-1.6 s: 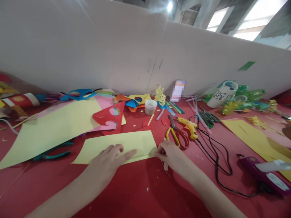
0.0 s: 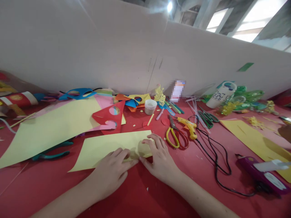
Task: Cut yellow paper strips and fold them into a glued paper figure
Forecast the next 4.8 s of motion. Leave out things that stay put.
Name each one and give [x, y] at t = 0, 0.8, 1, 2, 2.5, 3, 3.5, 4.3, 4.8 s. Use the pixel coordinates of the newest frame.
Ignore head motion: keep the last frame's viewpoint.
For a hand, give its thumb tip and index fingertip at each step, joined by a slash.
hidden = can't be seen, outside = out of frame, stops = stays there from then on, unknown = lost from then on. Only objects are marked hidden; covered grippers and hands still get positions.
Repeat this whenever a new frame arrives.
pale yellow rectangular paper sheet: [117, 148] [117, 148] [118, 147] [121, 149] [122, 149] [121, 149] [121, 149] [127, 149] [127, 149]
left hand: [123, 169]/[140, 162] [121, 168]/[139, 161] [122, 168]/[140, 161] [113, 163]/[117, 168] [115, 165]/[123, 170] [116, 166]/[125, 170] [115, 166]/[125, 170] [114, 169]/[116, 171] [109, 170]/[110, 171]
right hand: [143, 157]/[142, 145] [162, 152]/[155, 140] [160, 145]/[156, 139] [141, 164]/[132, 164] [141, 166]/[133, 168] [135, 175]/[128, 167] [146, 168]/[142, 166] [136, 171]/[126, 170] [136, 171]/[126, 171]

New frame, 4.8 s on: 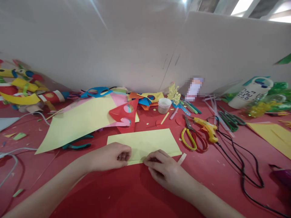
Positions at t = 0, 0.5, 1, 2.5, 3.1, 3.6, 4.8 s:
left hand: [125, 163]/[126, 164] [125, 163]/[127, 165] [122, 164]/[122, 166] [111, 165]/[113, 167] [108, 166]/[112, 165] [104, 168]/[110, 163] [97, 168]/[106, 162]
right hand: [151, 167]/[141, 166] [144, 173]/[134, 163] [141, 177]/[133, 164] [141, 178]/[132, 164] [141, 179]/[132, 165] [140, 179]/[132, 165] [176, 158]/[176, 163]

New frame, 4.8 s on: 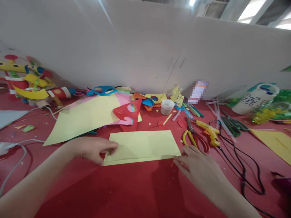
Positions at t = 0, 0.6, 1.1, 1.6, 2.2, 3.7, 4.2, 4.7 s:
pale yellow rectangular paper sheet: [141, 147] [140, 147] [142, 145] [138, 146] [139, 145] [134, 139] [144, 149] [154, 159]
left hand: [100, 163]/[109, 158] [101, 162]/[109, 157] [135, 153]/[138, 150] [150, 176]/[156, 161] [149, 173]/[159, 160] unknown
right hand: [177, 159]/[176, 163] [163, 154]/[174, 151] [159, 156]/[170, 150] [172, 154]/[176, 148] [179, 141]/[179, 141] [165, 150]/[160, 156] [167, 144]/[154, 154] [170, 138]/[170, 144]

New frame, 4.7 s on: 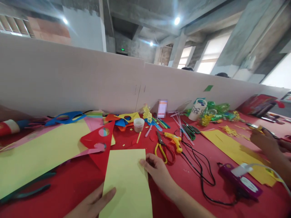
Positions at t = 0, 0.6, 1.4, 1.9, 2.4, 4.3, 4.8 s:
pale yellow rectangular paper sheet: [127, 188] [119, 180] [116, 172] [112, 168] [108, 179] [112, 177] [112, 177]
left hand: [115, 188]/[126, 182] [110, 169]/[116, 165] [106, 166]/[109, 158] [101, 163]/[105, 157] [100, 160]/[88, 148] [159, 170]/[165, 169] unknown
right hand: [141, 160]/[143, 165] [136, 170]/[140, 177] [135, 171]/[138, 178] [135, 173]/[140, 181] [138, 167]/[149, 165] [151, 155]/[145, 157] [149, 149]/[146, 159]

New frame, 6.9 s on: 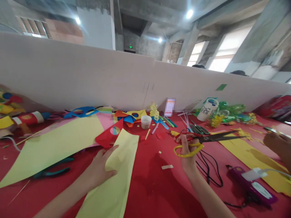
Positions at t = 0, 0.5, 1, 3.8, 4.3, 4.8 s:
pale yellow rectangular paper sheet: [116, 173] [104, 156] [108, 119] [87, 112] stops
scissors with yellow and red handles: [200, 140] hidden hidden hidden [137, 156] [137, 156]
left hand: [113, 169]/[117, 146] [104, 140]/[104, 132] [99, 115]/[95, 107] [95, 126]/[97, 127] stops

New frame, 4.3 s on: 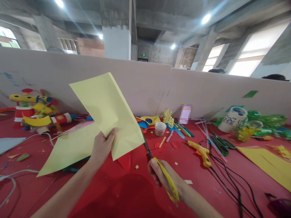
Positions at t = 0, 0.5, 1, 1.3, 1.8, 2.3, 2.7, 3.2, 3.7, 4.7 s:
pale yellow rectangular paper sheet: [109, 115] [108, 114] [108, 114] [109, 114] [109, 115] [117, 119] [119, 119] [120, 119] [120, 121] [122, 126]
left hand: [117, 129]/[117, 131] [117, 129]/[117, 131] [116, 129]/[117, 130] [116, 129]/[117, 128] [117, 128]/[117, 127] [121, 130]/[122, 128] [123, 132]/[124, 130] [124, 132]/[125, 132] [123, 133]/[124, 131] [121, 131]/[122, 127]
right hand: [150, 160]/[151, 174] [151, 160]/[152, 174] [150, 160]/[157, 174] [149, 161]/[158, 172] [146, 163]/[159, 170] [150, 161]/[149, 174] [152, 159]/[150, 173] [153, 159]/[150, 172] [152, 161]/[159, 172] [150, 161]/[156, 173]

